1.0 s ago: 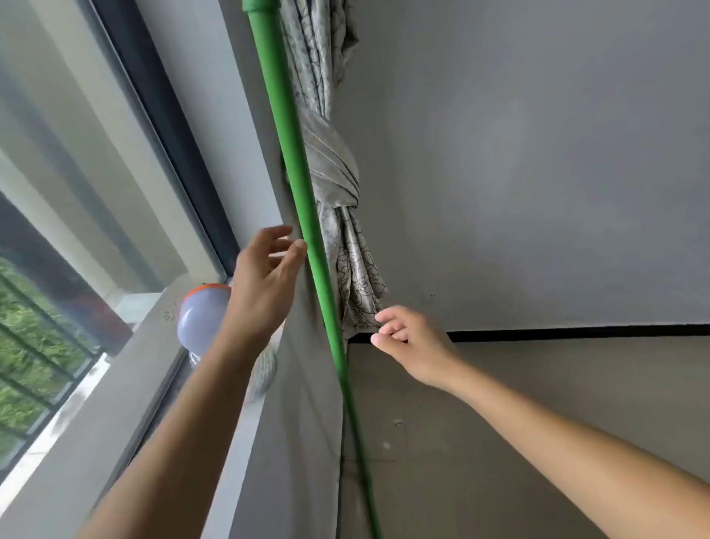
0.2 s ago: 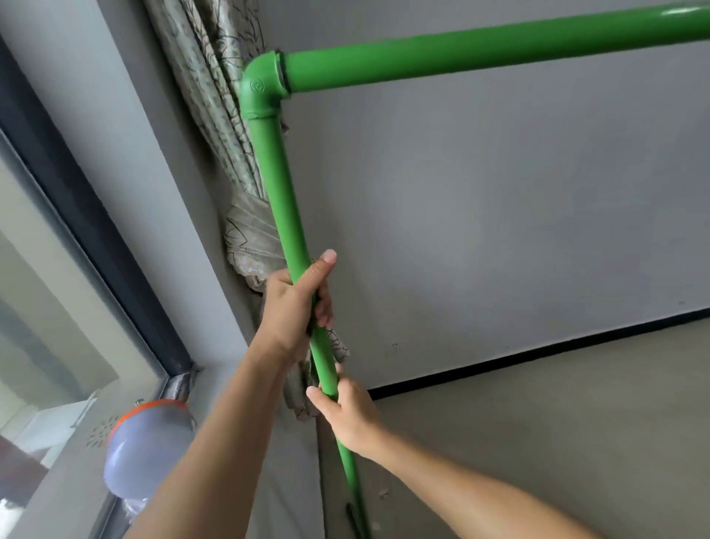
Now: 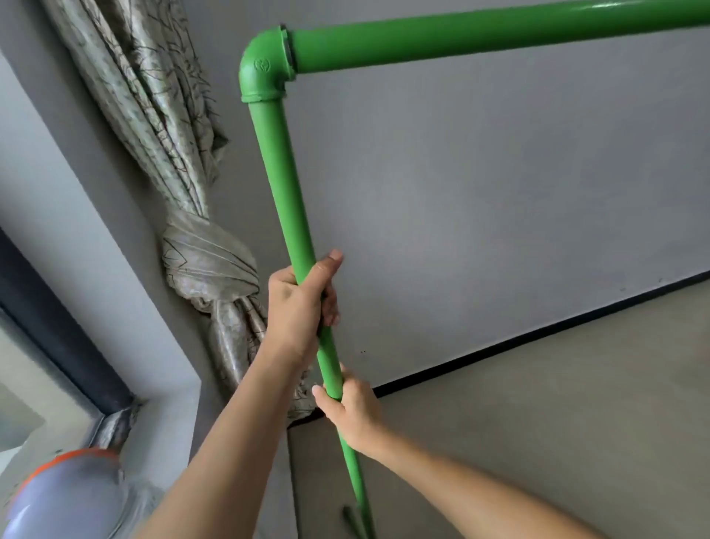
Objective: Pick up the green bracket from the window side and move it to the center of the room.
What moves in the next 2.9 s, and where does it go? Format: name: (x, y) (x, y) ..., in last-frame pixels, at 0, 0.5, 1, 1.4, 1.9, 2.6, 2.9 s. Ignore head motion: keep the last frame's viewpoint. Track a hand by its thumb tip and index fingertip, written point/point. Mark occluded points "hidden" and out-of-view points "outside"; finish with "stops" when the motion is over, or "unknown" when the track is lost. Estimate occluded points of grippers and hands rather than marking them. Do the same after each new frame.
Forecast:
green pipe rack: (288, 206) (492, 171) (663, 134) outside (705, 121) (562, 116) (537, 115)
left hand: (341, 255)/(321, 294) (530, 218)/(504, 243) (649, 171)/(652, 199) outside (707, 147)/(709, 168) (563, 131)/(569, 139) (535, 127)/(542, 134)
right hand: (314, 387)/(326, 392) (463, 341)/(468, 343) (573, 302)/(581, 290) (626, 284)/(638, 277) (622, 254)/(640, 257) (531, 214)/(535, 218) (511, 204)/(515, 207)

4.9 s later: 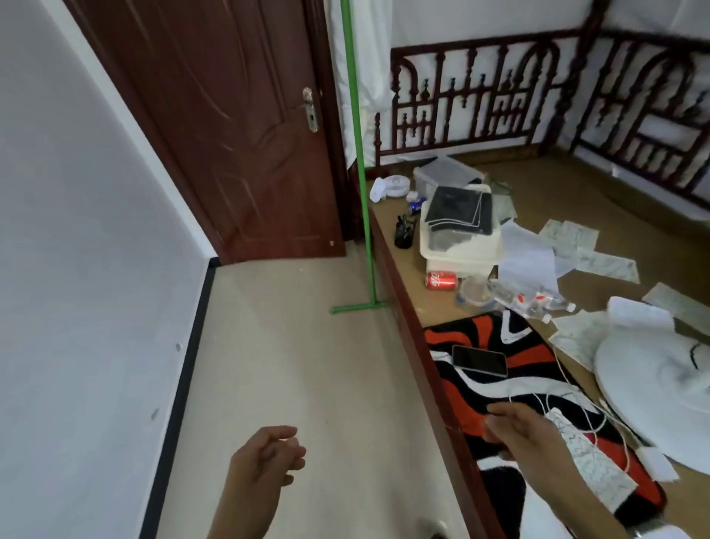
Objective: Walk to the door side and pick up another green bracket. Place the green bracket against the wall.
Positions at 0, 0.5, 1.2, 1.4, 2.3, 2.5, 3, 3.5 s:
green pipe rack: (359, 156) (359, 156) (359, 156) (357, 109) (238, 95) (213, 95) (157, 94) (122, 101)
left hand: (289, 446)/(299, 439) (277, 276)/(283, 270) (296, 178)/(300, 174) (294, 175)/(294, 177) (221, 82)/(219, 82) (210, 63)/(200, 61) (156, 66)/(152, 71) (119, 72)/(114, 80)
right hand: (486, 422)/(483, 414) (401, 244)/(399, 237) (358, 133)/(367, 129) (349, 134)/(357, 134) (249, 134)/(253, 139) (229, 134)/(233, 138) (188, 140)/(188, 140) (155, 144)/(153, 143)

